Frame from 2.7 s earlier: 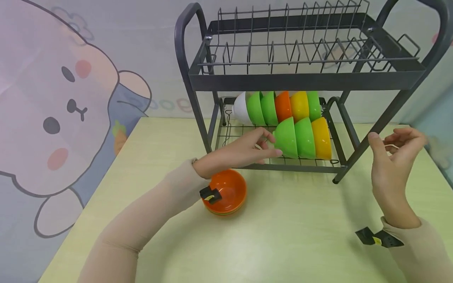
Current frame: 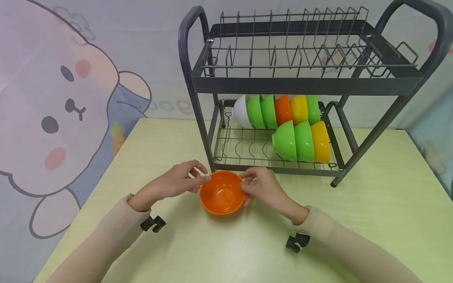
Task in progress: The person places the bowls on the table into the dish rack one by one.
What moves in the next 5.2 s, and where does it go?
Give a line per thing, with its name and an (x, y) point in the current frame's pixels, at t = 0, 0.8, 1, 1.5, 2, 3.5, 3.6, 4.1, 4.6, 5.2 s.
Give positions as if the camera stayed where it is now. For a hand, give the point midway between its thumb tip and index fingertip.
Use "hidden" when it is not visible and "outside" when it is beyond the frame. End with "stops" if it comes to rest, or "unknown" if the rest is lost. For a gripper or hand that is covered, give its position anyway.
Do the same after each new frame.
orange plastic bowl: (222, 193) (224, 190) (225, 188) (228, 184) (232, 181) (256, 154) (257, 153) (256, 146) (257, 142) (262, 139)
left hand: (208, 175) (208, 173) (209, 172) (213, 168) (218, 165) (242, 144) (244, 142) (245, 134) (251, 131) (257, 129)
right hand: (238, 180) (240, 176) (241, 174) (243, 171) (247, 169) (389, 120) (384, 117) (366, 124) stops

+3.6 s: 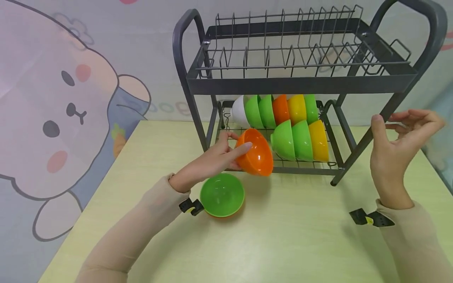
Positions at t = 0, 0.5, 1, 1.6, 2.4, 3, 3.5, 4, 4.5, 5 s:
orange plastic bowl: (255, 153) (254, 146) (255, 143) (260, 139) (268, 139) stops
left hand: (242, 142) (243, 135) (249, 131) (256, 129) (266, 129) (266, 130) (265, 130) (258, 131) (254, 141) (245, 155)
right hand: (381, 114) (363, 121) (367, 123) (366, 123) (366, 123) (366, 123) (366, 123) (367, 123) (369, 119) (363, 131)

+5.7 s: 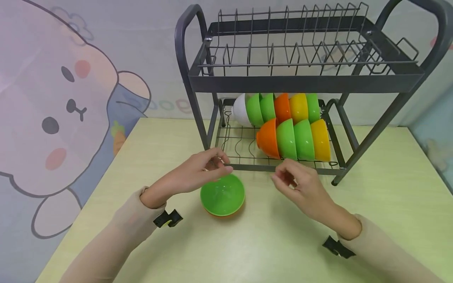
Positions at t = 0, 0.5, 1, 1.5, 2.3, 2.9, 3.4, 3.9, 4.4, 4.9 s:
green plastic bowl: (223, 195) (223, 195) (222, 194) (223, 194) (220, 189) (221, 185) (226, 179) (230, 175) (235, 169) (240, 161)
left hand: (228, 166) (217, 172) (208, 172) (203, 171) (205, 169) (209, 169) (212, 166) (214, 166) (218, 161) (225, 153)
right hand: (271, 176) (242, 183) (235, 180) (237, 180) (235, 174) (237, 170) (251, 163) (301, 149) (351, 133) (372, 117)

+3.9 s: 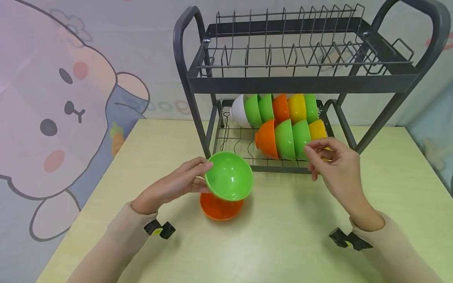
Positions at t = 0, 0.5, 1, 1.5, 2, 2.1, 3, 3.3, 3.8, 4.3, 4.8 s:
green plastic bowl: (229, 176) (235, 170) (240, 162) (243, 155) (243, 146) (243, 145) (246, 140) (247, 139) (250, 139) stops
left hand: (213, 167) (218, 162) (224, 154) (232, 146) (236, 138) (236, 137) (242, 132) (244, 131) (246, 131) (249, 131) (250, 132)
right hand: (299, 149) (349, 133) (369, 117) (360, 117) (356, 118) stops

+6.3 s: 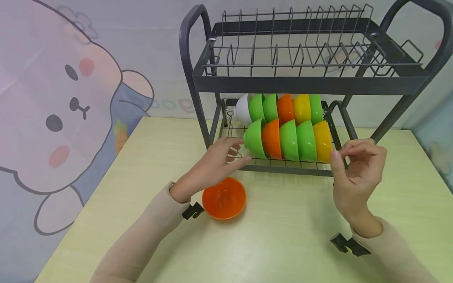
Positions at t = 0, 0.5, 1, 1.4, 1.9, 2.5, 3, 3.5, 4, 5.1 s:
orange plastic bowl: (224, 198) (224, 198) (224, 198) (224, 198) (224, 199) (223, 195) (223, 192) (226, 188) (228, 184) (233, 175)
left hand: (244, 150) (232, 163) (217, 168) (209, 172) (205, 176) (206, 178) (210, 180) (211, 178) (213, 174) (216, 167)
right hand: (332, 151) (266, 181) (245, 188) (239, 188) (238, 188) (237, 186) (238, 181) (242, 177) (257, 171) (346, 137)

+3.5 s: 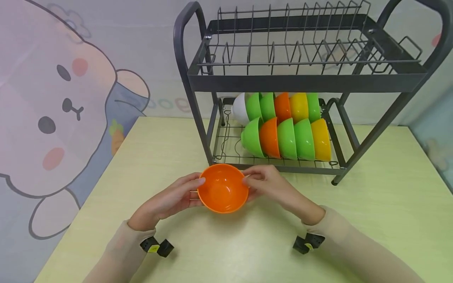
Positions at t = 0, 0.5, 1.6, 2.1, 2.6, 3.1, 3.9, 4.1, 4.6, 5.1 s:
orange plastic bowl: (223, 188) (225, 184) (230, 174) (230, 170) (230, 163) (230, 154) (231, 141) (233, 138) (236, 134) (238, 134)
left hand: (208, 178) (210, 174) (213, 167) (216, 164) (218, 158) (223, 150) (231, 141) (233, 138) (236, 133) (237, 132)
right hand: (239, 177) (254, 170) (343, 136) (384, 123) (373, 116) (362, 118) (365, 122) stops

